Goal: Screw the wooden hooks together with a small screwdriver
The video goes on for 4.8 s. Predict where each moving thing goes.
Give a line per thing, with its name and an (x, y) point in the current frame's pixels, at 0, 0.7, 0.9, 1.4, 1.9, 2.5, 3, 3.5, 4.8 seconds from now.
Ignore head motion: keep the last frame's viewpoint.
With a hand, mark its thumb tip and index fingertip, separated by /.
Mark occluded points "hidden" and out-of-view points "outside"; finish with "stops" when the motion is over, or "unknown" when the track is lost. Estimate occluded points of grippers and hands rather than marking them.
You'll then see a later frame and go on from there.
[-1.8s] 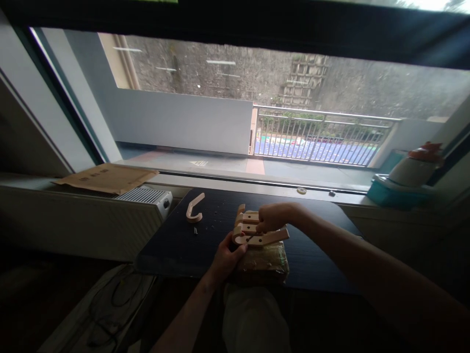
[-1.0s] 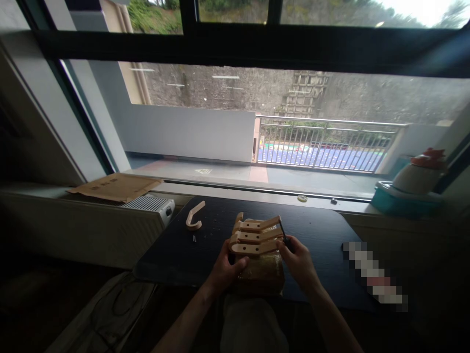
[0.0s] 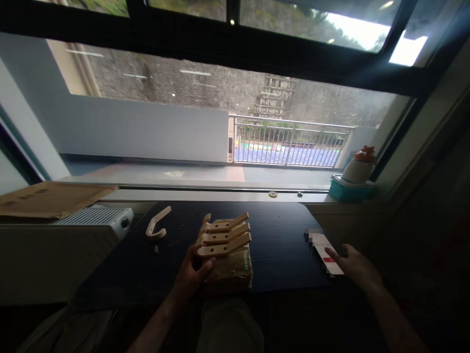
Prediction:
small black screwdriver: (285, 244) (311, 243) (302, 237) (285, 240) (287, 242) (288, 245) (293, 236) (310, 247) hidden
smartphone: (326, 252) (315, 240) (303, 224) (285, 216) (287, 213) (288, 213) (292, 217) (317, 249) (322, 251)
right hand: (329, 247)/(340, 247) (311, 244)/(320, 235) (301, 235)/(310, 218) (281, 230)/(294, 209) (282, 229)/(295, 206) (282, 230)/(297, 207) (291, 233)/(300, 213) (310, 249)/(318, 239) (340, 268)/(328, 256)

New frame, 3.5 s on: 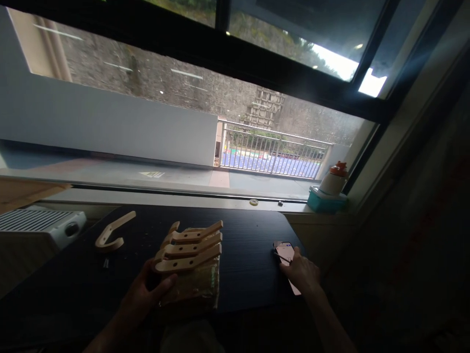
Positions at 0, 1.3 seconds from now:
right hand: (284, 262)/(293, 251) (312, 282)/(301, 269)

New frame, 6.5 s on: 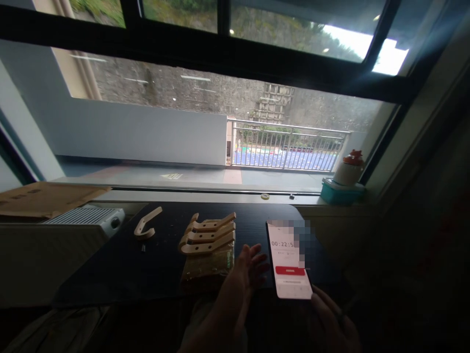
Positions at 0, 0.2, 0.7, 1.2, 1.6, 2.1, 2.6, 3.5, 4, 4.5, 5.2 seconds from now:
small black screwdriver: (336, 316) (331, 276) (332, 268) (244, 226) (198, 246) (191, 251) hidden hidden (189, 250) (201, 239) (232, 225)
smartphone: (289, 260) (300, 250) (305, 253) (291, 258) stops
left hand: (246, 244)/(263, 247) (213, 256)/(225, 255) (170, 253)/(171, 247) (189, 255)/(188, 242) (192, 262)/(194, 254) (192, 262)/(194, 256) (192, 262)/(194, 257) (192, 263)/(194, 256) (193, 262)/(195, 254) (191, 258)/(190, 249) (201, 254)/(198, 246)
right hand: (307, 295)/(306, 285) (316, 269)/(312, 267) (324, 267)/(323, 266) (247, 233)/(237, 223) (206, 242)/(208, 245) (191, 246)/(191, 248) (189, 249)/(189, 240) (189, 251)/(188, 250) (192, 245)/(194, 243) (203, 232)/(213, 237) (227, 229)/(231, 221)

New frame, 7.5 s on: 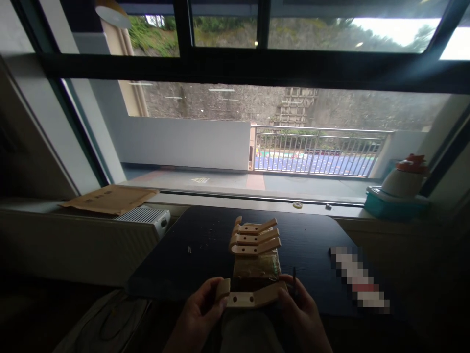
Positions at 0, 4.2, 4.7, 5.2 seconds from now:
small black screwdriver: (295, 282) hidden hidden (282, 270)
wooden hook: (250, 296) hidden hidden (250, 269)

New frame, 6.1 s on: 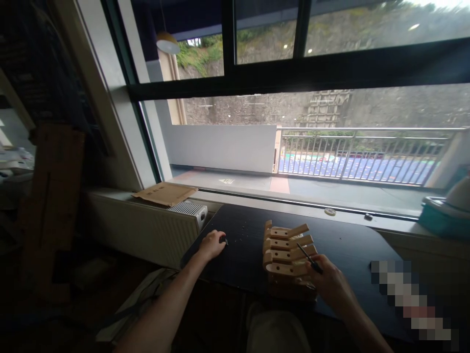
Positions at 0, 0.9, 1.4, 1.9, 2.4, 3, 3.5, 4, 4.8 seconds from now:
small black screwdriver: (311, 260) (311, 260) (312, 261) (311, 260) (308, 258) (308, 257) (312, 261) (330, 271) (308, 258)
wooden hook: (286, 269) (286, 268) (287, 269) (288, 268) (301, 269) stops
left hand: (223, 243)/(225, 237) (223, 239)/(226, 240) (221, 240)/(221, 242) (279, 249)/(281, 253) (299, 271)/(291, 272) (300, 267)/(295, 272) unknown
right hand: (310, 264)/(308, 263) (309, 263)/(308, 262) (310, 264)/(308, 263) (309, 263)/(307, 261) (308, 263)/(307, 262) (307, 264)/(307, 260) (308, 265)/(311, 259) (337, 278)/(325, 274) (310, 262)/(307, 267)

